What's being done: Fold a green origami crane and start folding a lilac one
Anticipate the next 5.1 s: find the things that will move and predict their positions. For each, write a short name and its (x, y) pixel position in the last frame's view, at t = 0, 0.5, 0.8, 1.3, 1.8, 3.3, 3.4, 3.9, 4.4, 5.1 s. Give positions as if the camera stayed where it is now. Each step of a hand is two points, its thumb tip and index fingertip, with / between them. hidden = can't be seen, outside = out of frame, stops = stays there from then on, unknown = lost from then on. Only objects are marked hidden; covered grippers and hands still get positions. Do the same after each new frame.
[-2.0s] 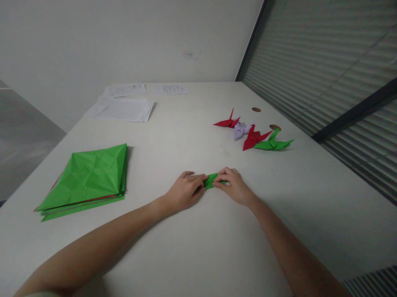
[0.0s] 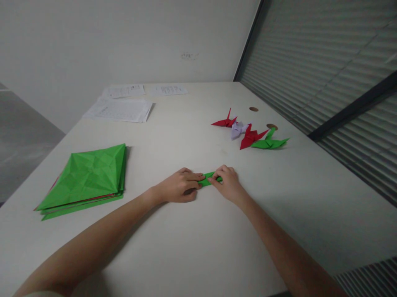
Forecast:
left hand: (195, 192)/(204, 191) (200, 194)/(207, 188) (201, 194)/(210, 184) (199, 194)/(203, 191) (197, 194)/(196, 195) (203, 195)/(210, 186) stops

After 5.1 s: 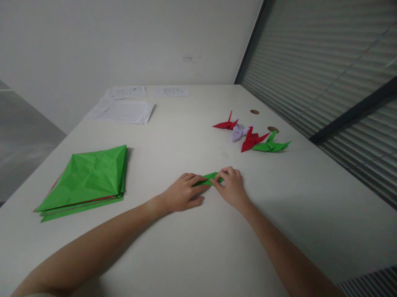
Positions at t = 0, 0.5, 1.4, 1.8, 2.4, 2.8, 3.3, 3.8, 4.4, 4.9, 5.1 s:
left hand: (204, 199)/(211, 188) (204, 199)/(212, 187) (204, 200)/(212, 187) (204, 199)/(209, 188) (203, 198)/(210, 187) (203, 198)/(209, 187) (203, 197)/(210, 187) (203, 198)/(209, 189) (202, 198)/(209, 189) (202, 196)/(205, 194) (201, 195)/(199, 197)
right hand: (212, 179)/(215, 182) (212, 179)/(216, 182) (212, 179)/(216, 181) (211, 179)/(216, 181) (212, 179)/(215, 181) (211, 181)/(215, 181) (210, 180)/(215, 181) (212, 177)/(220, 182) (215, 181)/(209, 179) (215, 192)/(205, 188) (217, 190)/(208, 188)

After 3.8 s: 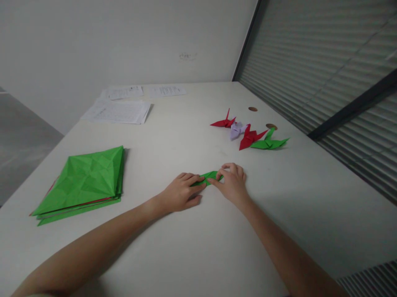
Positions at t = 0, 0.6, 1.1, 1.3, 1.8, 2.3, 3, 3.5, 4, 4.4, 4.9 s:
partly folded green origami crane: (203, 180) (203, 181) (203, 180) (203, 180) (203, 180) (204, 180) (204, 181) (200, 183) (199, 182) (200, 182) (209, 174)
left hand: (201, 198)/(207, 188) (200, 197)/(206, 188) (200, 196)/(202, 194) (199, 195)/(197, 197) (199, 194)/(196, 197) (197, 194)/(194, 198) (196, 195)/(193, 197) (194, 185)/(196, 186) (194, 182)/(193, 186) (193, 182)/(192, 186) (201, 184)/(197, 184)
right hand: (210, 176)/(218, 181) (213, 180)/(207, 179) (213, 191)/(203, 187) (215, 189)/(206, 187) (212, 188)/(202, 188) (222, 182)/(213, 185) (218, 183)/(210, 185) (207, 188)/(203, 186) (206, 188)/(207, 186) (205, 190)/(208, 187) (211, 176)/(213, 177)

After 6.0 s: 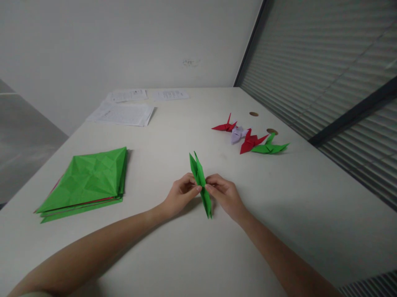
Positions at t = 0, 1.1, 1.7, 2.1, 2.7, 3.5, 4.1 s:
left hand: (202, 187)/(200, 189) (201, 185)/(203, 188) (201, 185)/(205, 187) (202, 188)/(200, 188) (204, 188)/(200, 187) (202, 185)/(195, 173) (201, 185)/(196, 187)
right hand: (205, 186)/(204, 187) (207, 183)/(206, 176) (205, 184)/(209, 177) (204, 185)/(207, 184) (201, 187)/(203, 189) (204, 184)/(212, 179) (201, 187)/(203, 186)

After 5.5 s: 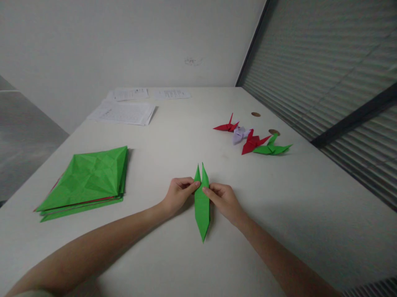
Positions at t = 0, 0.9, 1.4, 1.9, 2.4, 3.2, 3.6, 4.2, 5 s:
partly folded green origami crane: (202, 201) (206, 208) (205, 208) (208, 209) (208, 213) (212, 202) (211, 199) (205, 191) (206, 188)
left hand: (202, 184)/(200, 192) (202, 183)/(200, 185) (201, 181)/(197, 185) (203, 186)/(195, 188) (203, 185)/(197, 189) (210, 196)/(206, 196) (209, 197)/(204, 182) (205, 190)/(206, 184) (202, 189)/(203, 183)
right hand: (202, 189)/(208, 198) (201, 191)/(209, 202) (202, 190)/(211, 203) (202, 190)/(212, 202) (198, 197)/(205, 204) (204, 187)/(211, 195) (207, 182)/(212, 191) (206, 183)/(210, 192) (212, 185)/(206, 182)

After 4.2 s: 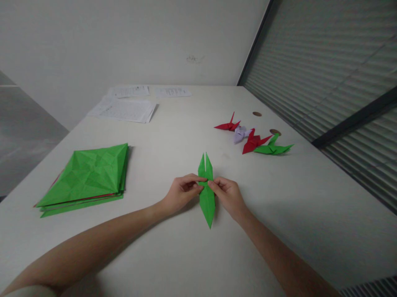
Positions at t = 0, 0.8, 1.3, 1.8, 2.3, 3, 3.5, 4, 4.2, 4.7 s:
partly folded green origami crane: (207, 189) (207, 187) (204, 187) (205, 190) (205, 190) (205, 184) (202, 185) (205, 186) (203, 176) (203, 174)
left hand: (206, 188)/(207, 183) (204, 187)/(205, 181) (203, 187)/(202, 183) (205, 187)/(199, 176) (204, 185)/(196, 168) (206, 195)/(206, 177) (199, 180)/(196, 180) (203, 190)/(204, 186) (204, 189)/(205, 188) (203, 187)/(200, 179)
right hand: (207, 181)/(211, 191) (213, 183)/(207, 181) (211, 187)/(206, 182) (206, 185)/(211, 186) (206, 184)/(210, 173) (208, 190)/(204, 185) (210, 188)/(199, 184) (210, 189)/(207, 184) (209, 190)/(207, 187) (205, 187)/(206, 190)

